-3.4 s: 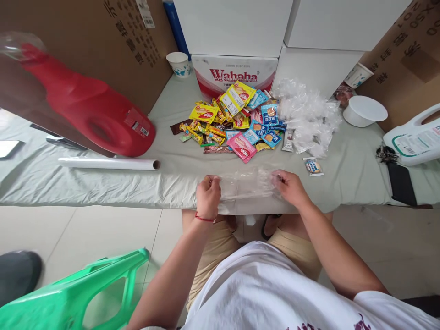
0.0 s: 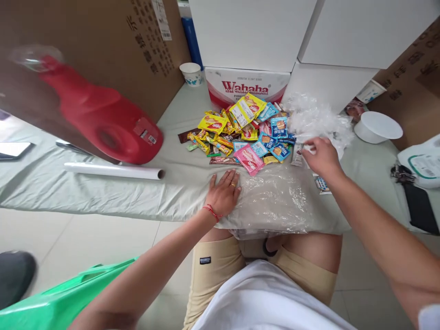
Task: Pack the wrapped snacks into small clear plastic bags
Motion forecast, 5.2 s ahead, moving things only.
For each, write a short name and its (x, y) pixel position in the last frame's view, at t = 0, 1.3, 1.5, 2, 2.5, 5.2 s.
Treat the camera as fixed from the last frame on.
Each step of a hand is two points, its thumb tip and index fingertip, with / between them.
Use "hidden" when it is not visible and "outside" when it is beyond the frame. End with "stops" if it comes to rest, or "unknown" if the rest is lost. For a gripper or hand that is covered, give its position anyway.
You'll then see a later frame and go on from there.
yellow snack packets with white label: (247, 109) (252, 109) (260, 170) (260, 189) (265, 188) (268, 192)
left hand: (239, 188)/(241, 175) (240, 189)/(241, 175) (240, 189)/(241, 175) (240, 189)/(241, 174) (240, 189)/(241, 175) (234, 173)/(226, 171)
right hand: (301, 152)/(302, 147) (253, 110)/(257, 108) (264, 169)/(258, 165) (263, 202)/(258, 179) (265, 201)/(263, 180) (267, 206)/(262, 198)

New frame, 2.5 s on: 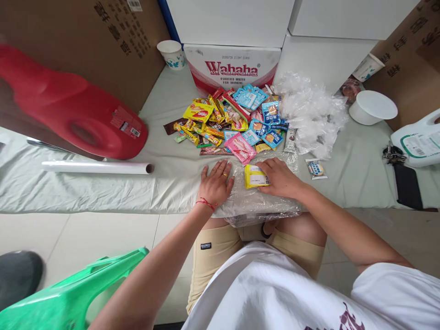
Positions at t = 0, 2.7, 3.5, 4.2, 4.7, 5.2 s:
clear plastic wrap sheet: (265, 199) (260, 181) (285, 179) (274, 181) (268, 178) (261, 180)
yellow snack packets with white label: (256, 176) (259, 179) (277, 179) (271, 179) (264, 178) (261, 180)
left hand: (232, 178)/(232, 163) (225, 163)/(217, 160) (260, 178)/(262, 178) (281, 194)/(272, 177) (279, 194)/(275, 178) (251, 179)/(248, 175)
right hand: (258, 189)/(255, 167) (259, 193)/(254, 186) (289, 173)/(281, 164) (289, 179)/(291, 178) (279, 172)/(279, 175) (272, 174)/(269, 175)

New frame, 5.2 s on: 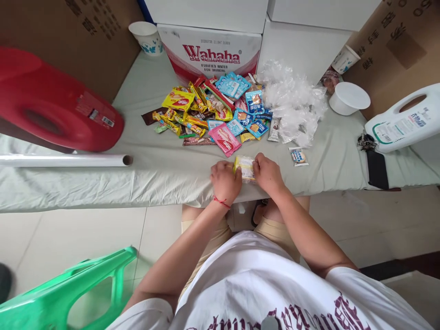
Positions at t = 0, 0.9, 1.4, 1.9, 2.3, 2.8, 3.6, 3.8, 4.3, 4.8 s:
clear plastic wrap sheet: (245, 168) (338, 148) (366, 90) (341, 95) stops
yellow snack packets with white label: (245, 168) (338, 147) (366, 89) (340, 95) stops
clear plastic wrap sheet: hidden hidden hidden hidden (303, 131) (272, 149) (248, 169) (266, 182) (251, 177) (246, 176)
left hand: (236, 168)/(233, 164) (219, 177)/(222, 170) (202, 181)/(206, 172) (200, 183)/(203, 176) (201, 180)/(204, 173) (224, 166)/(230, 171) (230, 174)/(226, 179) (235, 180)/(227, 177) (251, 177)/(253, 180) (240, 169)/(237, 176)
right hand: (255, 161)/(254, 163) (349, 143)/(347, 144) (369, 89)/(370, 90) (357, 90)/(361, 89) (310, 128)/(309, 126) (278, 143)/(277, 146) (269, 162)/(272, 165) (268, 160)/(271, 166) (259, 169)/(259, 169) (257, 177)/(260, 175)

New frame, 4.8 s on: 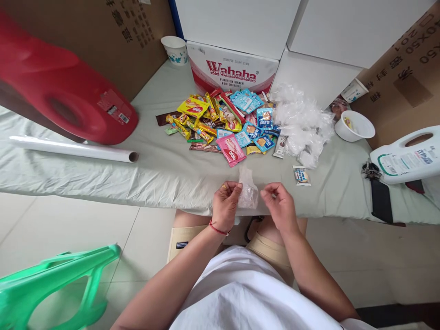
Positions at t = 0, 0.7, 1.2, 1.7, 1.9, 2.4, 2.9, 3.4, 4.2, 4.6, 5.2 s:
clear plastic wrap sheet: (247, 190) (258, 182) (258, 183) (255, 187) (258, 188) (259, 187) (242, 193) (273, 234) (236, 214) (238, 212) (241, 185)
left hand: (243, 183)/(239, 188) (257, 192)/(249, 194) (244, 184)/(239, 189) (247, 181)/(245, 184) (236, 174)/(236, 180) (222, 172)/(221, 177) (203, 180)/(202, 175) (236, 184)/(250, 181) (223, 186)/(226, 192) (221, 183)/(223, 185) (206, 153)/(205, 163)
right hand: (258, 193)/(262, 191) (260, 192)/(257, 192) (286, 188)/(276, 188) (258, 185)/(259, 190) (276, 183)/(273, 190) (294, 183)/(294, 183) (274, 181)/(270, 179) (262, 197)/(262, 189) (224, 184)/(224, 188) (232, 182)/(228, 185) (285, 156)/(282, 162)

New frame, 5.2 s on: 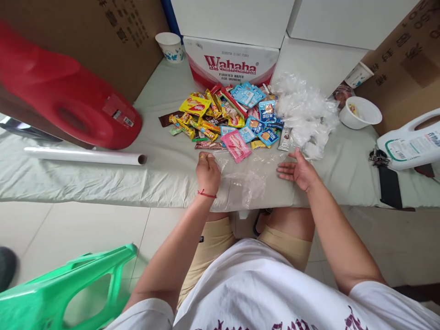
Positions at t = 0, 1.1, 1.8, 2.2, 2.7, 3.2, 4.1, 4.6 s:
clear plastic wrap sheet: (249, 179) (231, 184) (256, 183) (250, 185) stops
pink wafer packet: (236, 146) (236, 146) (236, 146) (236, 146) (231, 137) (245, 113) (233, 110) (239, 134)
left hand: (212, 150)/(212, 159) (179, 181)/(170, 182) (230, 200)/(237, 196) (228, 179)/(229, 166) stops
right hand: (291, 148)/(287, 154) (264, 177)/(273, 166) (301, 166)/(298, 163) (268, 165)/(266, 163) (230, 147)/(237, 136) (240, 123)/(247, 111) (229, 123)/(242, 100) unknown

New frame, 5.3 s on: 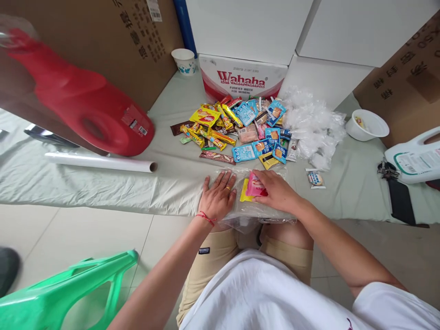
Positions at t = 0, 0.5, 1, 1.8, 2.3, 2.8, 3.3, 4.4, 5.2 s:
clear plastic wrap sheet: (258, 204) (258, 204) (258, 204) (251, 197) (254, 199) (249, 189) (253, 183) (245, 188) (253, 189)
pink wafer packet: (256, 185) (267, 181) (248, 188) (253, 188) (253, 188) (253, 188) (252, 184) (246, 189) (248, 188)
yellow wafer packet: (245, 192) (262, 190) (243, 200) hidden hidden hidden (262, 196) (251, 193) hidden
left hand: (234, 191)/(237, 176) (235, 188)/(238, 174) (236, 184)/(241, 171) (224, 231)/(236, 227) (217, 204)/(218, 205) (189, 165)/(189, 164) (251, 200)/(256, 188) (230, 187)/(219, 178) (246, 187)/(236, 173)
right hand: (253, 201)/(250, 173) (268, 194)/(265, 170) (250, 203)/(242, 177) (284, 222)/(276, 210) (290, 207)/(284, 205) (284, 185)/(292, 194) (288, 174)/(288, 176) (253, 201)/(242, 195) (253, 202)/(243, 201)

